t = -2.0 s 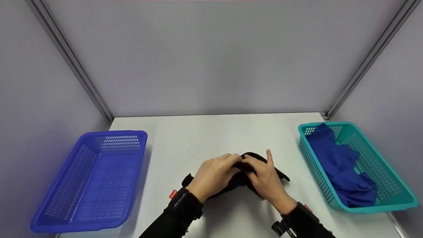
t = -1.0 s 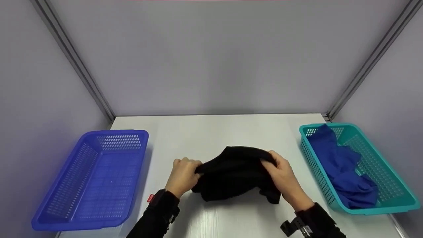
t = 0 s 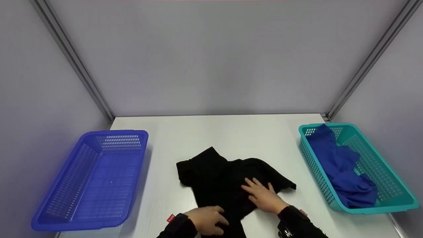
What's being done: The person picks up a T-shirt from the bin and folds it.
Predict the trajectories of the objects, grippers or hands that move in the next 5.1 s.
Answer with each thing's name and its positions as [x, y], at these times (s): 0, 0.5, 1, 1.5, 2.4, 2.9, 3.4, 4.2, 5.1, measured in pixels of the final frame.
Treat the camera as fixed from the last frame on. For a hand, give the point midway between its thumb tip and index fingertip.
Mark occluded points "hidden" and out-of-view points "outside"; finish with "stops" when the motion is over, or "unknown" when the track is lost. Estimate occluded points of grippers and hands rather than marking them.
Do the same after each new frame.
black T-shirt: [226, 186] [225, 178] [211, 176] [234, 167] [218, 161] [220, 165] [227, 167] [249, 164] [251, 164]
right hand: [244, 192] [237, 197] [234, 200] [242, 182] [257, 192] [243, 191] [258, 184] [262, 187] [264, 195]

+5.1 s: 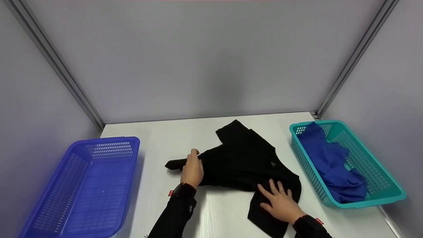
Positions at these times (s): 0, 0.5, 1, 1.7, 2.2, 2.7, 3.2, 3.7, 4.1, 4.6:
black T-shirt: [245, 165] [244, 166] [244, 164] [234, 173] [224, 175] [238, 175] [230, 174] [222, 170] [228, 167] [225, 172]
left hand: [199, 160] [201, 180] [195, 168] [191, 216] [172, 198] [188, 210] [186, 207] [180, 191] [185, 200] [182, 199]
right hand: [258, 196] [258, 195] [258, 195] [257, 194] [250, 186] [262, 180] [255, 181] [239, 200] [259, 184] [263, 193]

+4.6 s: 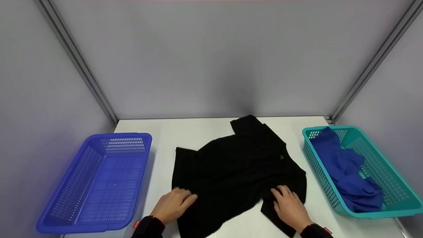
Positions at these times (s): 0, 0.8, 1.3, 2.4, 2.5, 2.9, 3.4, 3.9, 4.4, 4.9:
black T-shirt: [235, 173] [231, 175] [232, 175] [234, 164] stops
left hand: [191, 197] [180, 182] [190, 181] [188, 187] [186, 192] [178, 194] [177, 191] [175, 186] stops
right hand: [272, 196] [272, 196] [271, 195] [267, 193] [270, 198] [279, 217] [283, 210] [283, 206] [278, 208] [274, 208]

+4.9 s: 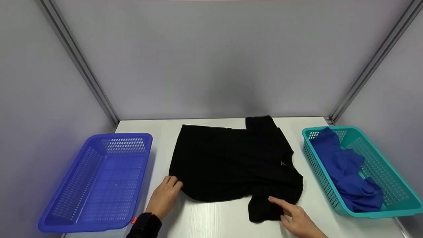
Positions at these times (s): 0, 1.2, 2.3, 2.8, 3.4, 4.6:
black T-shirt: [235, 165] [235, 163] [241, 181] stops
left hand: [174, 188] [176, 185] [180, 186] [178, 187] [189, 196] [190, 185]
right hand: [274, 208] [303, 182] [301, 170] [296, 169] [287, 193] [277, 179]

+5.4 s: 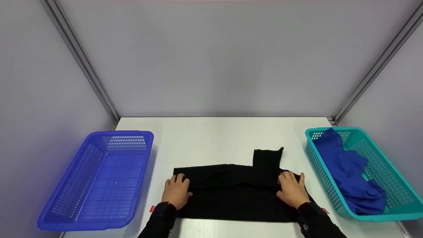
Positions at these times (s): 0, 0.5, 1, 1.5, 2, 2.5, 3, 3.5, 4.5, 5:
left hand: [188, 190] [187, 189] [187, 190] [188, 190] [189, 188] [189, 190] [187, 189] [181, 178] [175, 159] [176, 171]
right hand: [279, 188] [280, 187] [281, 181] [279, 186] [272, 179] [277, 182] [281, 175] [291, 157] [293, 131] [292, 151]

